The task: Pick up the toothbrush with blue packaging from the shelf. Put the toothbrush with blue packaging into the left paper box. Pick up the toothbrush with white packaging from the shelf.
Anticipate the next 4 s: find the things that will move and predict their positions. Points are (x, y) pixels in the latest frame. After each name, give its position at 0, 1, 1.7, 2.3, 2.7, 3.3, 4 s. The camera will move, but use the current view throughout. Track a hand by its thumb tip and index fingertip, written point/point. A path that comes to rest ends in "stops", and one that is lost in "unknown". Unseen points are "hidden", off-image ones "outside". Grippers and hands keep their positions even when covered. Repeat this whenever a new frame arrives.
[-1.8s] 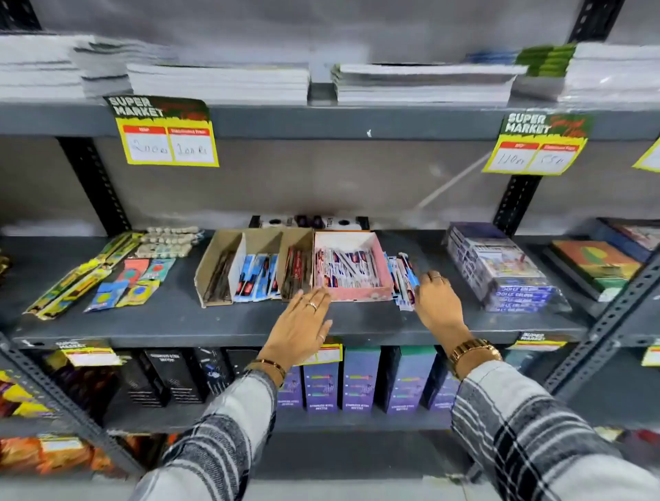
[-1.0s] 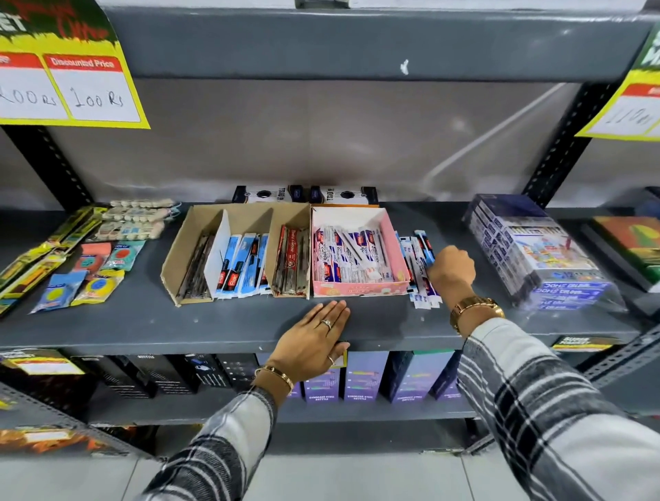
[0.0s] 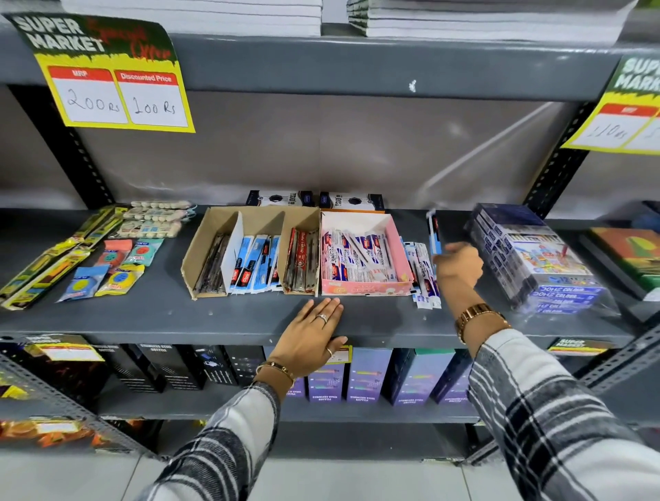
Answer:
toothbrush in blue packaging: (435, 238) (250, 256) (248, 265) hidden hidden hidden hidden
toothbrush in white packaging: hidden hidden hidden (420, 274) (420, 261) (422, 265) (439, 230)
left hand: (345, 333)/(340, 297) (229, 334)/(221, 302) (228, 333)/(222, 302) (303, 335)/(294, 300) (340, 334)/(332, 300) stops
right hand: (440, 257)/(447, 249) (257, 250)/(260, 250) (263, 251)/(252, 242) (366, 251)/(363, 236) (428, 265)/(431, 275) (435, 277)/(439, 271) (448, 264)/(438, 255)

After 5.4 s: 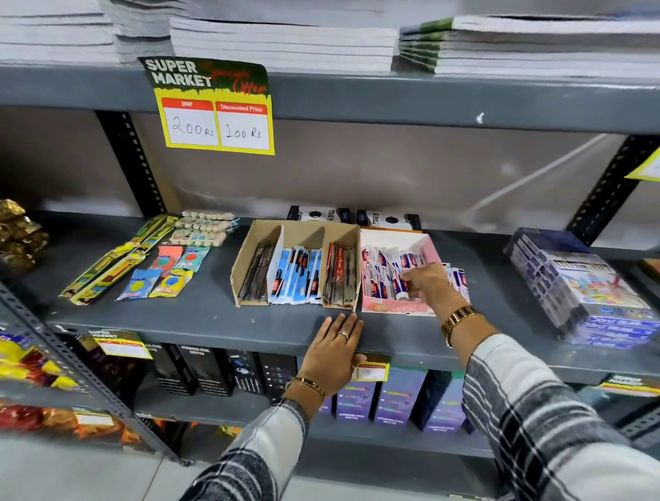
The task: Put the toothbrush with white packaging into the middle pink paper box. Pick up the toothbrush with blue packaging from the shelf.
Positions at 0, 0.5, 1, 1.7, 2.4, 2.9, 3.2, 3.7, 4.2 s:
toothbrush in blue packaging: hidden hidden hidden hidden (456, 273) (477, 235) (474, 233) (400, 239) (299, 263)
left hand: (363, 347)/(359, 313) (363, 348)/(359, 314) (364, 349)/(360, 314) (397, 355)/(386, 316) (396, 354)/(387, 316) (396, 355)/(387, 316) (391, 354)/(380, 316) (341, 349)/(326, 313) (280, 344)/(265, 310)
right hand: (399, 278)/(405, 279) (406, 276)/(412, 275) (455, 267)/(446, 262) (461, 303)/(472, 307) (469, 299)/(477, 301) (476, 280)/(479, 278) (474, 281)/(477, 276) (402, 277)/(400, 276) (295, 279)/(303, 282)

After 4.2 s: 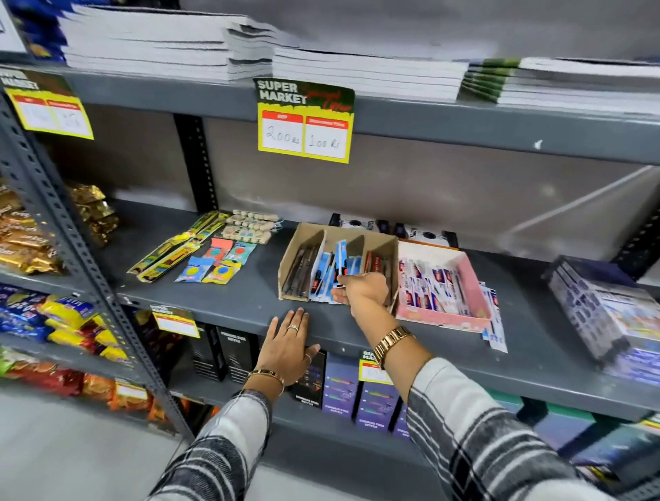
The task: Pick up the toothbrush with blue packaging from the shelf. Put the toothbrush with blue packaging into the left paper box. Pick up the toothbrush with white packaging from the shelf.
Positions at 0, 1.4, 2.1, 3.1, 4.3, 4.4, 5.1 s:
toothbrush in white packaging: (494, 313) (494, 313) (494, 313) (497, 305) (510, 262) (508, 260) (448, 281)
left hand: (316, 338)/(305, 306) (327, 342)/(314, 308) (414, 357)/(401, 319) (421, 358)/(404, 318) (412, 361)/(400, 321) (412, 360)/(398, 320) (408, 361)/(394, 319)
right hand: (336, 280)/(342, 284) (373, 268)/(376, 263) (513, 325)/(515, 318) (490, 320)/(503, 317) (520, 288)/(513, 275) (517, 288)/(511, 275) (457, 289)/(454, 291)

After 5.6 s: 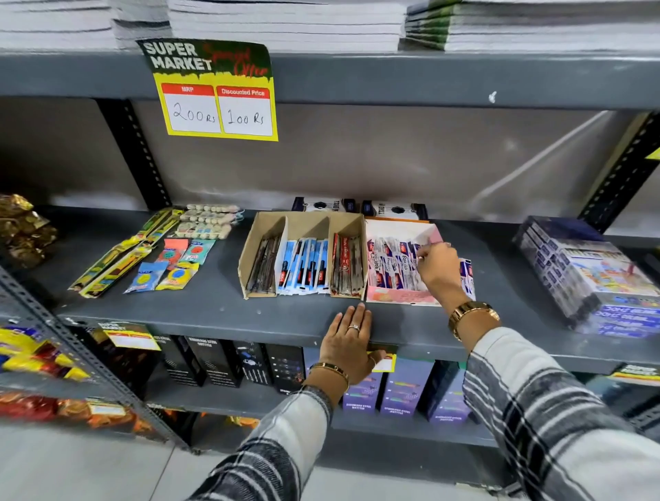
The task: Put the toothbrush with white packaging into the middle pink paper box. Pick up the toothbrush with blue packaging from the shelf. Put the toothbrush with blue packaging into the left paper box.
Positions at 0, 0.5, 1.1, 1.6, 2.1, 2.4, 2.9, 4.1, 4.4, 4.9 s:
toothbrush in blue packaging: hidden (461, 287) (461, 272) (463, 236) (403, 228) (360, 244) (303, 261) hidden hidden hidden
left hand: (383, 345)/(368, 303) (375, 337)/(369, 302) (374, 338)/(368, 302) (375, 340)/(368, 302) (345, 336)/(335, 301) (317, 331)/(304, 300) (274, 333)/(265, 301) (277, 333)/(266, 301) (309, 334)/(295, 302) (389, 341)/(376, 306)
right hand: (430, 256)/(422, 255) (473, 285)/(481, 285) (471, 282)/(484, 281) (468, 256)/(466, 251) (415, 255)/(409, 253) (362, 261)/(366, 256) (316, 264)/(314, 259) (306, 257)/(308, 242) (356, 258)/(367, 243) (474, 288)/(484, 288)

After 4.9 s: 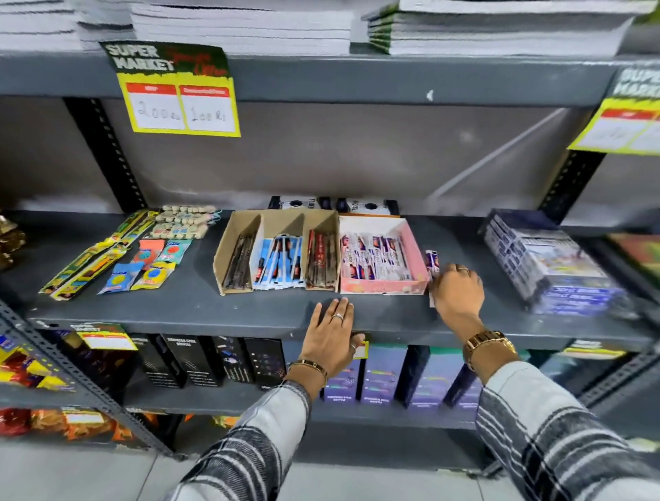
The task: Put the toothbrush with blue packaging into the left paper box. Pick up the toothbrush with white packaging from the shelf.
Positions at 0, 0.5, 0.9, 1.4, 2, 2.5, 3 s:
toothbrush in white packaging: (433, 275) (439, 267) (443, 269) (446, 280) (431, 231) (412, 238) (392, 254)
right hand: (439, 276)/(449, 276) (446, 286)/(452, 280) (451, 287)/(461, 282) (442, 288)/(457, 288) (423, 259)/(427, 253) (406, 257)/(412, 254) (387, 258)/(394, 256)

